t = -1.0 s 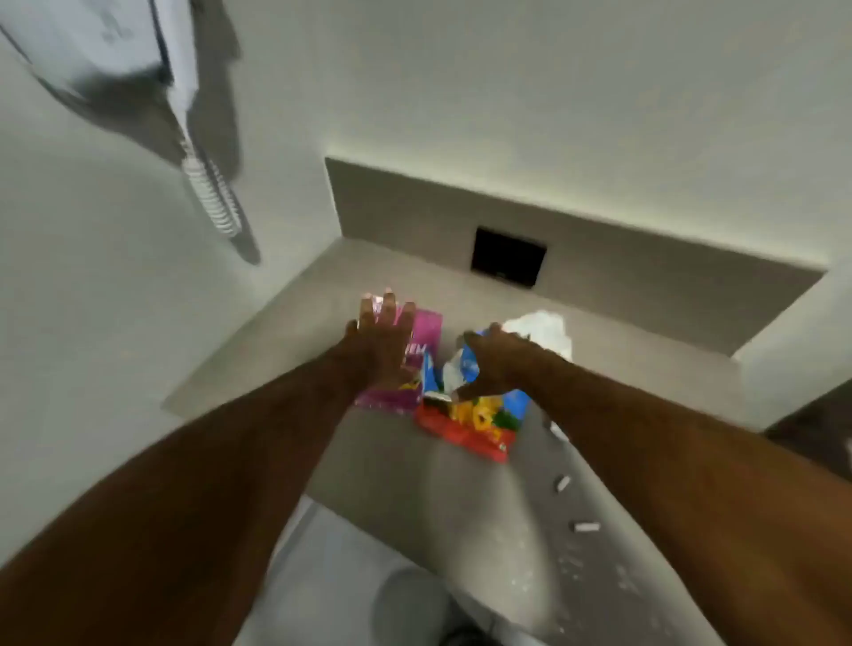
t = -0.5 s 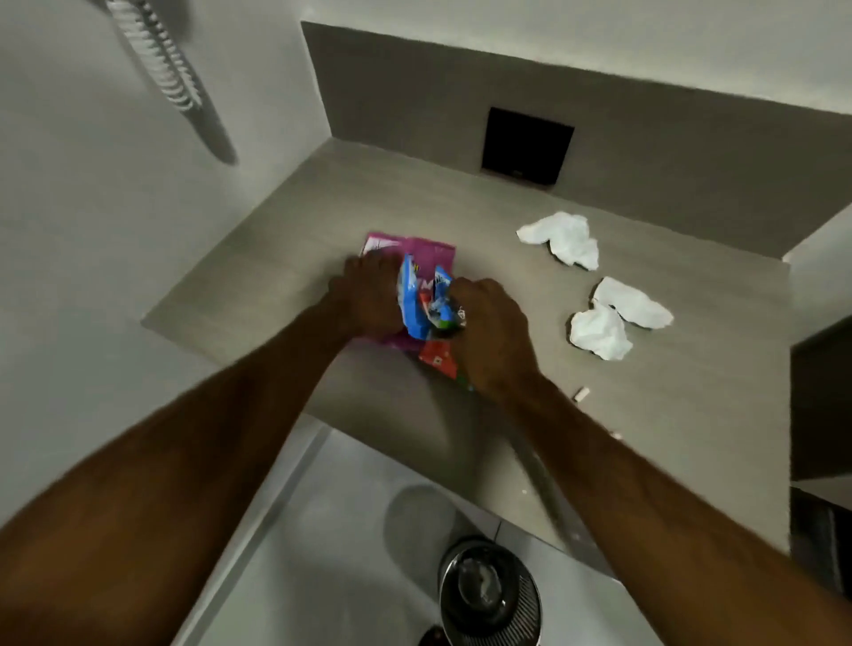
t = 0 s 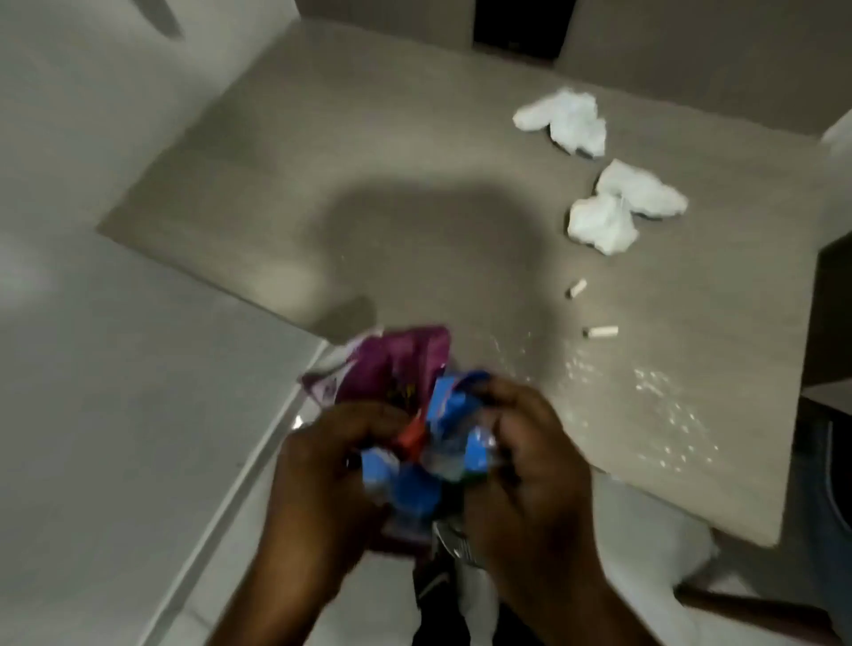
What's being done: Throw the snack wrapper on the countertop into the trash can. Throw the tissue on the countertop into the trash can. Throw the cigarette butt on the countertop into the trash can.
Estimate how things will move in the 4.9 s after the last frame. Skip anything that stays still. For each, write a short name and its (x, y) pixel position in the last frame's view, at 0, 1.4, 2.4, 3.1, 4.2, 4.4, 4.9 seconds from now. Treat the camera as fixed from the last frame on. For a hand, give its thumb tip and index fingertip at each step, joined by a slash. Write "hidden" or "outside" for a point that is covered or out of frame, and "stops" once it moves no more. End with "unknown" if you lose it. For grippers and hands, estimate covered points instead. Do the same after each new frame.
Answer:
blue and red snack wrapper: (433, 446) (484, 506) stops
crumpled white tissue: (566, 120) (582, 126) (489, 491) hidden hidden hidden hidden
pair of crumpled white tissues: (620, 206) (601, 205) (505, 495) hidden hidden hidden hidden
left hand: (423, 469)/(428, 445) (569, 141)/(596, 78) (491, 515)/(489, 481) (602, 288)/(582, 277) (467, 500)/(471, 507) (476, 506)/(476, 504) outside
right hand: (464, 456)/(441, 416) (599, 201)/(604, 187) (509, 515)/(504, 496) (625, 334)/(617, 320) (493, 505)/(501, 499) (494, 514)/(499, 495) outside

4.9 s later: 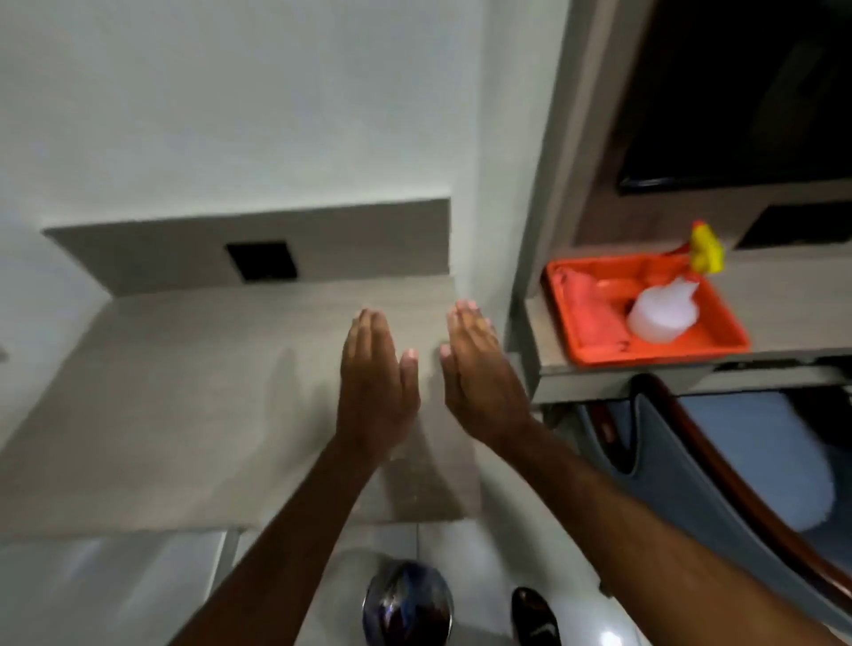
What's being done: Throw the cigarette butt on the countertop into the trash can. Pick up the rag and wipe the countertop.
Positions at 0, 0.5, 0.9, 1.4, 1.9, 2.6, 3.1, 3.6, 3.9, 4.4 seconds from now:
red rag: (590, 313) (587, 278) (592, 273) (497, 574) (472, 638) (467, 533) (407, 463) (369, 418) (311, 595) (394, 584)
metal mesh trash can: (407, 605) (407, 605) (407, 605) (407, 605) (409, 608) (402, 626) (363, 597) (347, 588) (297, 583) (367, 612)
left hand: (405, 352)/(375, 321) (560, 289)/(537, 255) (499, 320)/(469, 288) (420, 576)/(377, 542) outside/(406, 645) outside/(390, 622) outside (314, 641)/(307, 634) (277, 637)/(285, 626) (351, 622)/(347, 622)
right hand: (447, 354)/(455, 318) (587, 298)/(596, 278) (601, 292)/(609, 284) (490, 563)/(496, 562) (474, 632)/(471, 615) (464, 527)/(462, 495) unknown

